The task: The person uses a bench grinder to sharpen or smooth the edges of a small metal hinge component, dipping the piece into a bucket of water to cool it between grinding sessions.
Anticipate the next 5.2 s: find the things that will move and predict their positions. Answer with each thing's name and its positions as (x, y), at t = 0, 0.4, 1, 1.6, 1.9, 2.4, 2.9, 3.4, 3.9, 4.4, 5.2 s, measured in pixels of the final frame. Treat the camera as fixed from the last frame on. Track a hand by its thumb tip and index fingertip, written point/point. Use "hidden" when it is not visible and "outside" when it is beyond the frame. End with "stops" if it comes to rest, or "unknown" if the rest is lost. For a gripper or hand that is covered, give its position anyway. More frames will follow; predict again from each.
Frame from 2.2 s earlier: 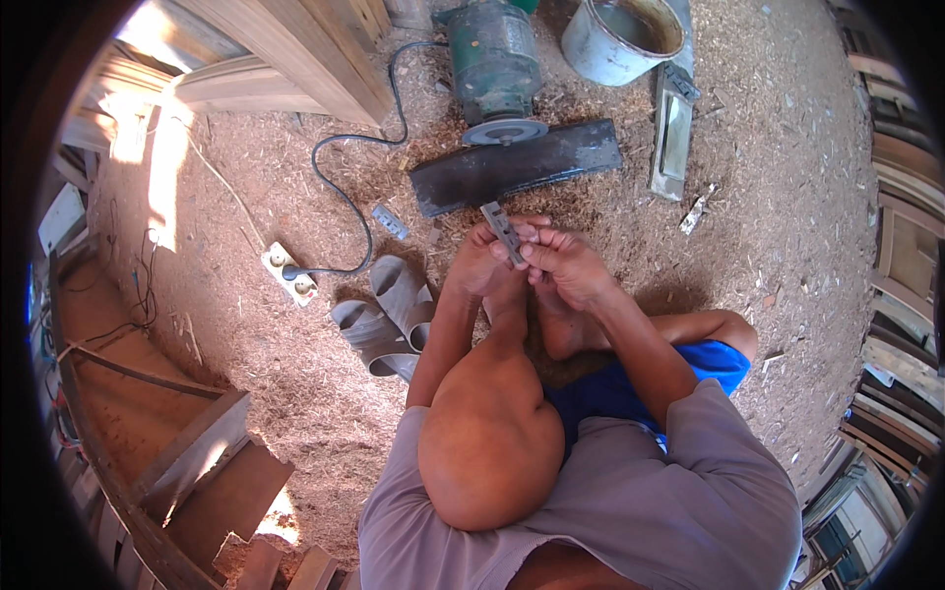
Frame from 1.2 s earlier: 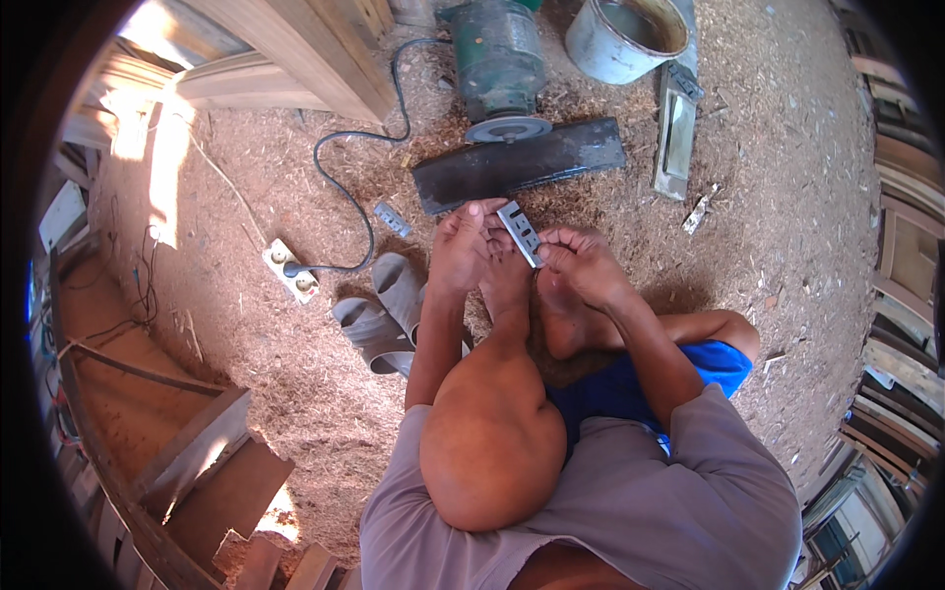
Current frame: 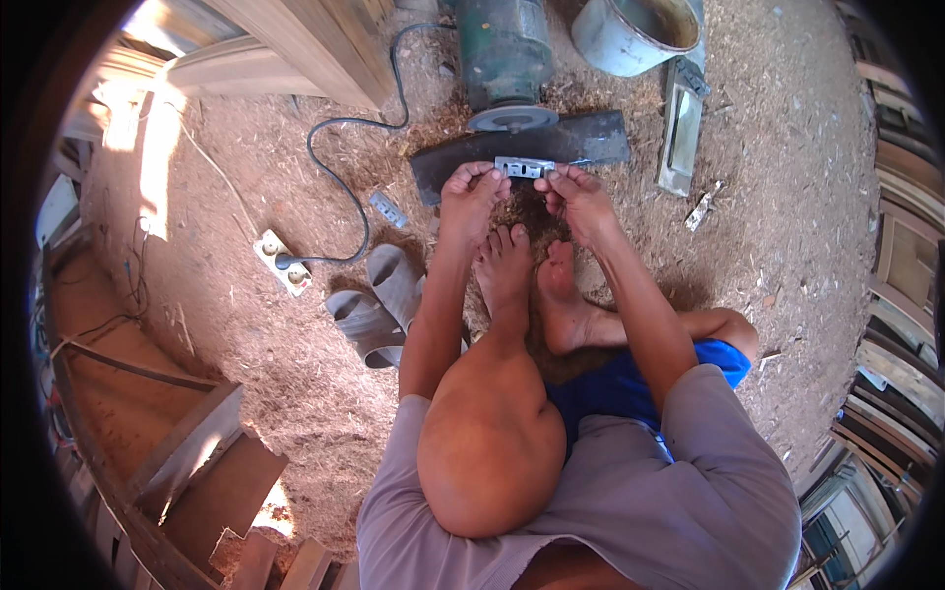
small slotted metal plate: (524, 168) (509, 151) (496, 140) (496, 137) (490, 137) (497, 135) (500, 134) (492, 135) (493, 135) (507, 136) (499, 135)
left hand: (494, 173)/(491, 167) (489, 160)/(483, 159) (475, 147)/(470, 147) (475, 139)/(473, 139) (467, 140)/(467, 141) (477, 137)/(475, 139) stops
right hand: (552, 174)/(544, 175) (533, 151)/(534, 150) (517, 140)/(519, 140) (519, 137)/(521, 136) (512, 137)/(513, 138) (521, 136)/(523, 137) (522, 136)/(525, 137) (514, 136)/(516, 138) (514, 136)/(513, 138) (528, 134)/(529, 136) (517, 135)/(518, 138)

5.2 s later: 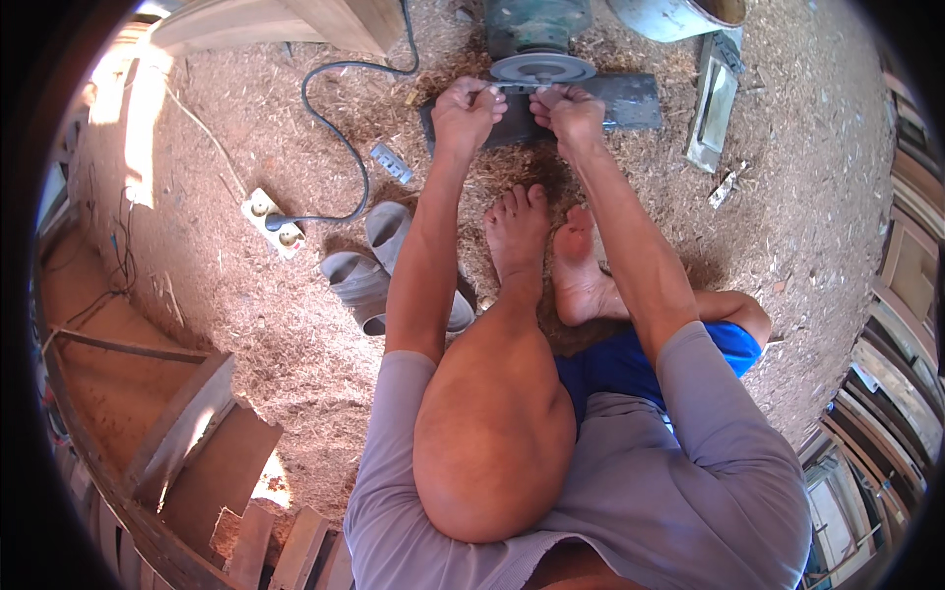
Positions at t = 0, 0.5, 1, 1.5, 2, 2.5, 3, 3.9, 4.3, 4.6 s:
small slotted metal plate: (520, 87) (525, 89) (530, 90) (526, 89) (518, 87) (510, 88) (517, 88) (501, 100) (533, 157) (674, 180)
left hand: (493, 87)/(492, 90) (499, 88)/(498, 90) (505, 87)/(504, 90) (500, 88)/(500, 91) (491, 89)/(491, 90) (482, 90)/(483, 91) (492, 88)/(493, 89) (473, 106)/(472, 104) (508, 127)/(506, 113) (666, 125)/(663, 100)
right hand: (540, 89)/(541, 93) (547, 88)/(547, 92) (553, 89)/(554, 92) (549, 88)/(550, 91) (539, 88)/(539, 91) (530, 89)/(530, 91) (541, 87)/(540, 92) (529, 104)/(527, 103) (569, 205)/(565, 179) (706, 282)/(718, 245)

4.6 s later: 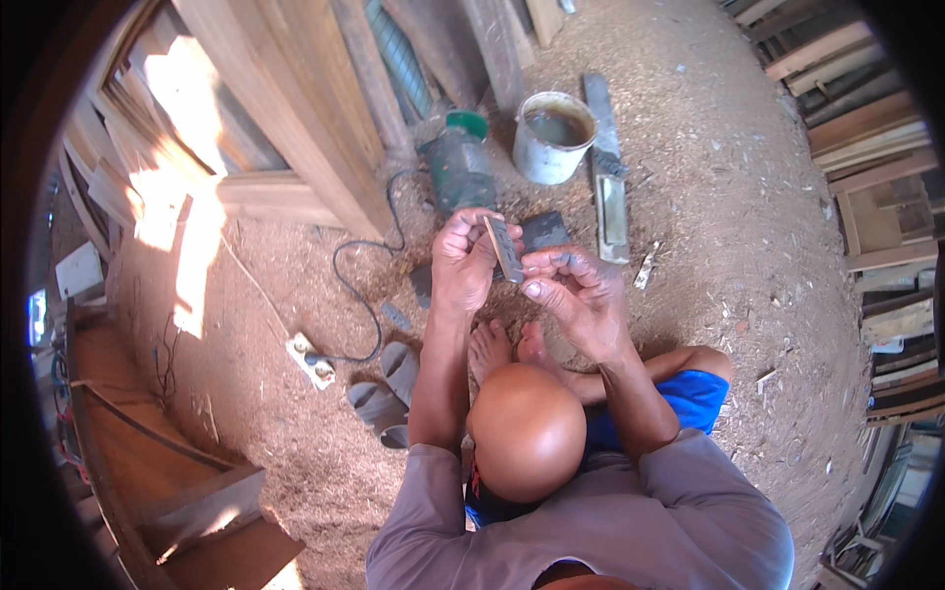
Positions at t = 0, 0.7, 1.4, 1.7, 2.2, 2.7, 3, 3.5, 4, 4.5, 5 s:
small slotted metal plate: (503, 248) (793, 214) (771, 260) (771, 259) (767, 256) (756, 257) (758, 262) (750, 263) (744, 263) (757, 257) (729, 256)
left hand: (499, 227)/(498, 217) (784, 198)/(783, 195) (760, 249)/(764, 250) (760, 246)/(764, 248) (759, 244)/(760, 245) (758, 230)/(766, 222) (760, 220)/(768, 220) (755, 225)/(763, 230) (749, 229)/(756, 232) (766, 243)/(760, 231) (732, 217)/(731, 218)
right hand: (533, 284)/(531, 264) (808, 259)/(805, 236) (796, 285)/(786, 273) (797, 284)/(787, 273) (793, 282)/(783, 271) (767, 276)/(761, 267) (766, 280)/(760, 267) (759, 279)/(750, 268) (754, 280)/(745, 269) (762, 275)/(760, 266) (734, 272)/(728, 265)

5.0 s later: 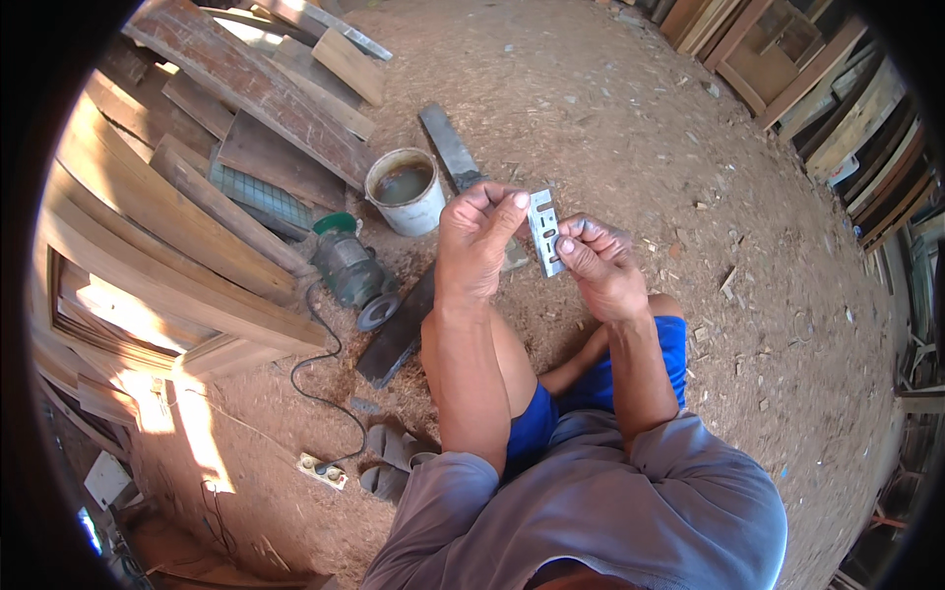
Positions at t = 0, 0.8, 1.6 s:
small slotted metal plate: (545, 232) (577, 194) (591, 199)
left hand: (520, 198)/(525, 198) (543, 188)/(538, 182) (558, 198)/(559, 197)
right hand: (561, 241)/(556, 237) (622, 213)/(610, 204) (642, 200)/(619, 206)

